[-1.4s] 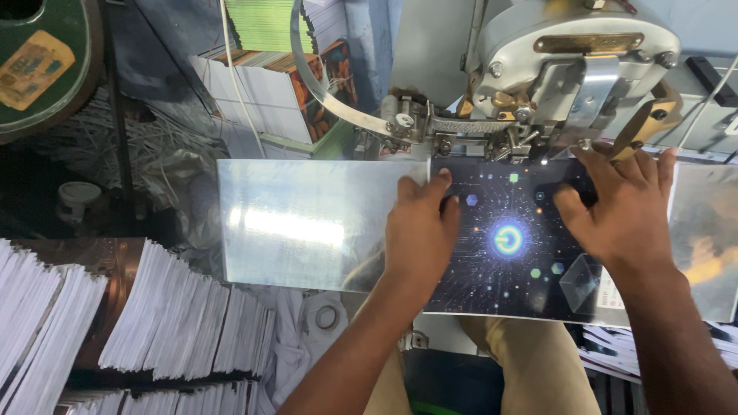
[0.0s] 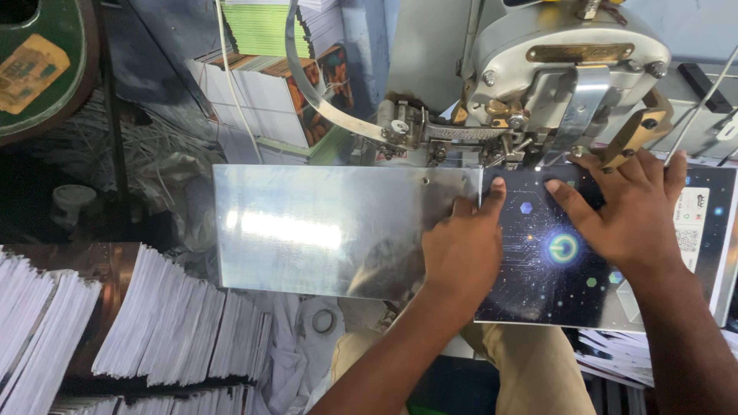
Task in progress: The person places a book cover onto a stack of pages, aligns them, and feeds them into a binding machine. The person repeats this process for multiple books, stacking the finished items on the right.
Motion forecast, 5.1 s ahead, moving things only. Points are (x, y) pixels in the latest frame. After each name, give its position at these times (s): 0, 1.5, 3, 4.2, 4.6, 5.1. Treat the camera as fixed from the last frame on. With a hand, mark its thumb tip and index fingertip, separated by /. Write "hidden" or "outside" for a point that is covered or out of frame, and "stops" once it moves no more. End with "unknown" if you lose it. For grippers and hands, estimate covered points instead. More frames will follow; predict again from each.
notebook with blue digital face cover: (603, 247) (609, 248) (669, 233) outside outside outside
left hand: (498, 228)/(499, 185) (503, 225)/(506, 185) (516, 249)/(507, 217) (511, 250)/(510, 222) (517, 253)/(512, 224) (528, 256)/(512, 219)
right hand: (551, 195)/(583, 169) (564, 200)/(589, 161) (666, 200)/(675, 162) outside outside outside

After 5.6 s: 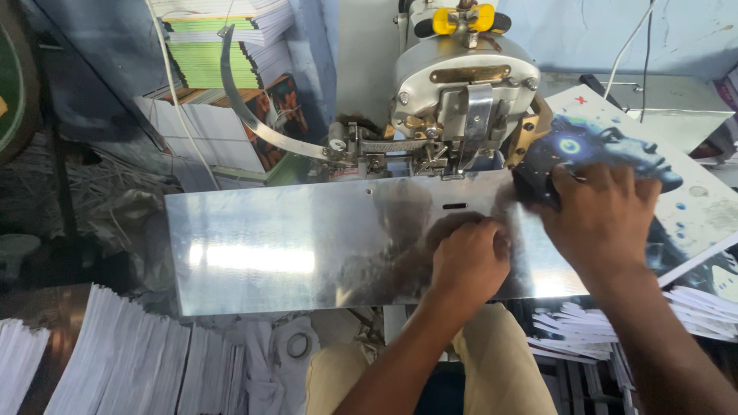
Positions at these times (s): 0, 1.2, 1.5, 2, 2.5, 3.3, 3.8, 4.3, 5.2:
notebook with blue digital face cover: (634, 184) (599, 181) (599, 186) (600, 192) (651, 193) (711, 230) (710, 239) (717, 237) (717, 237)
left hand: (505, 239)/(500, 233) (520, 197)/(533, 209) (520, 198)/(532, 212) (521, 200)/(532, 215) (525, 205)/(529, 215) (523, 215)/(527, 226) (522, 217)/(527, 231) (533, 224)/(530, 231) (523, 226)/(523, 230)
right hand: (542, 212)/(559, 176) (563, 236)/(573, 224) (587, 255)/(612, 250) (622, 278)/(601, 274) (662, 288)/(653, 271) (730, 268)/(714, 260) (691, 301)/(689, 302) (700, 257)/(731, 248) (550, 224)/(555, 198)

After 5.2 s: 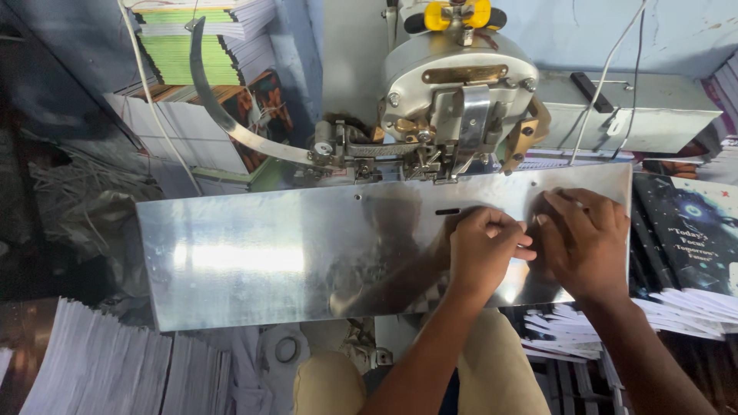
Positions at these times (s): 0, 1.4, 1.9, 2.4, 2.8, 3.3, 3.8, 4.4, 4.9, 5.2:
left hand: (518, 225)/(518, 229) (325, 230)/(307, 199) (298, 230)/(260, 202) (266, 235)/(239, 210) (263, 237)/(229, 212) (176, 262)/(136, 241) (19, 303)/outside outside outside outside
right hand: (545, 223)/(550, 197) (358, 236)/(340, 213) (314, 229)/(295, 206) (277, 231)/(261, 187) (267, 231)/(257, 184) (266, 229)/(263, 182) (264, 229)/(262, 183) (268, 229)/(266, 182) stops

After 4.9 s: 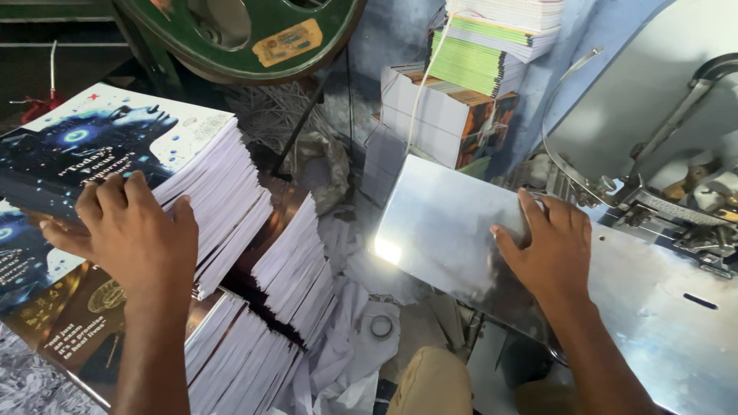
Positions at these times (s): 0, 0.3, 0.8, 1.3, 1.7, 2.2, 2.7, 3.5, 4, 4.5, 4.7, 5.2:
notebook with blue digital face cover: (113, 150) (113, 154) (147, 166) (187, 176) (206, 180) (259, 188) (370, 230) (455, 247) (498, 253) stops
left hand: (176, 208)/(137, 193) (161, 219)/(156, 202) (223, 218)/(233, 200) (271, 235)/(281, 211) (301, 242)/(306, 221) (341, 291)/(348, 246) (369, 227)/(369, 187) (441, 210)/(459, 174) (480, 221)/(494, 197) (458, 211)/(442, 181) (429, 191)/(417, 170) (400, 247)/(404, 237)
right hand: (497, 231)/(523, 192) (497, 231)/(523, 191) (493, 218)/(519, 186) (368, 230)/(349, 235) (352, 196)/(314, 219) (353, 230)/(343, 223) (440, 270)/(427, 252) (511, 295)/(501, 274) (546, 309)/(534, 290) (554, 317)/(543, 294) (554, 317)/(542, 295) (564, 314)/(546, 292)

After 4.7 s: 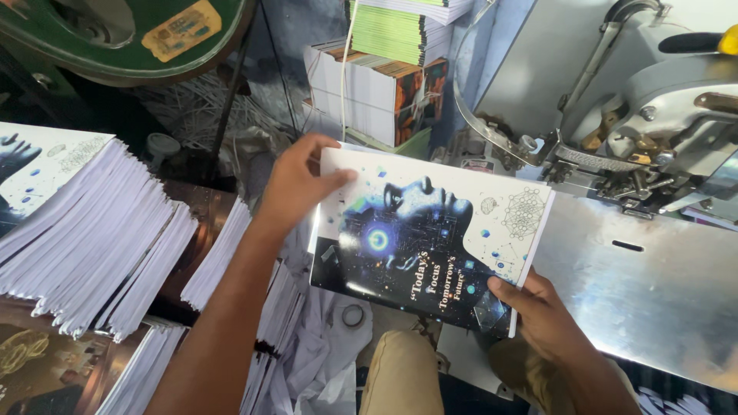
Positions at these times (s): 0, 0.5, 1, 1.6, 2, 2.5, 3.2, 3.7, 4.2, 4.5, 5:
notebook with blue digital face cover: (427, 240) (426, 237) (413, 244) (381, 232) (356, 227) (333, 189) (331, 186) (355, 209) (379, 214) (393, 221) (413, 231)
left hand: (353, 176)/(338, 154) (334, 238)/(339, 226) (337, 263)/(339, 238) (304, 260)/(305, 230) (278, 256)/(283, 222) (151, 209)/(229, 202) (227, 198)/(227, 182) (284, 157)/(282, 152) (318, 158)/(314, 152) (336, 161)/(329, 161) (356, 168)/(323, 153)
right hand: (496, 282)/(485, 262) (503, 279)/(487, 259) (496, 276)/(487, 255) (504, 321)/(479, 262) (450, 316)/(443, 289) (420, 275)/(409, 255) (414, 230)/(402, 210) (444, 198)/(428, 196) (462, 190)/(453, 198) (472, 196)/(467, 216) (492, 201)/(498, 228)

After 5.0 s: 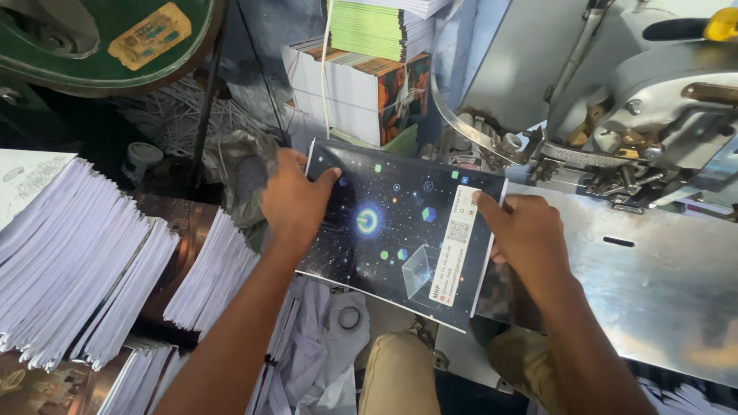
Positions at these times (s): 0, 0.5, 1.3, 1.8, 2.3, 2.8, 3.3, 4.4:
notebook with blue digital face cover: (398, 233) (419, 238) (472, 255) (504, 262) (518, 262) (534, 266) (539, 267) (567, 273)
left hand: (336, 170)/(300, 157) (359, 177)/(340, 151) (408, 189)/(390, 164) (434, 196)/(415, 170) (453, 200)/(433, 173) (467, 205)/(448, 176) (470, 206)/(451, 178) (500, 215)/(480, 184)
right hand: (476, 198)/(484, 225) (505, 202)/(512, 231) (568, 217)/(572, 247) (599, 223)/(604, 256) (620, 235)/(665, 250) (636, 243)/(661, 213) (643, 249)/(663, 214) (638, 251)/(654, 210)

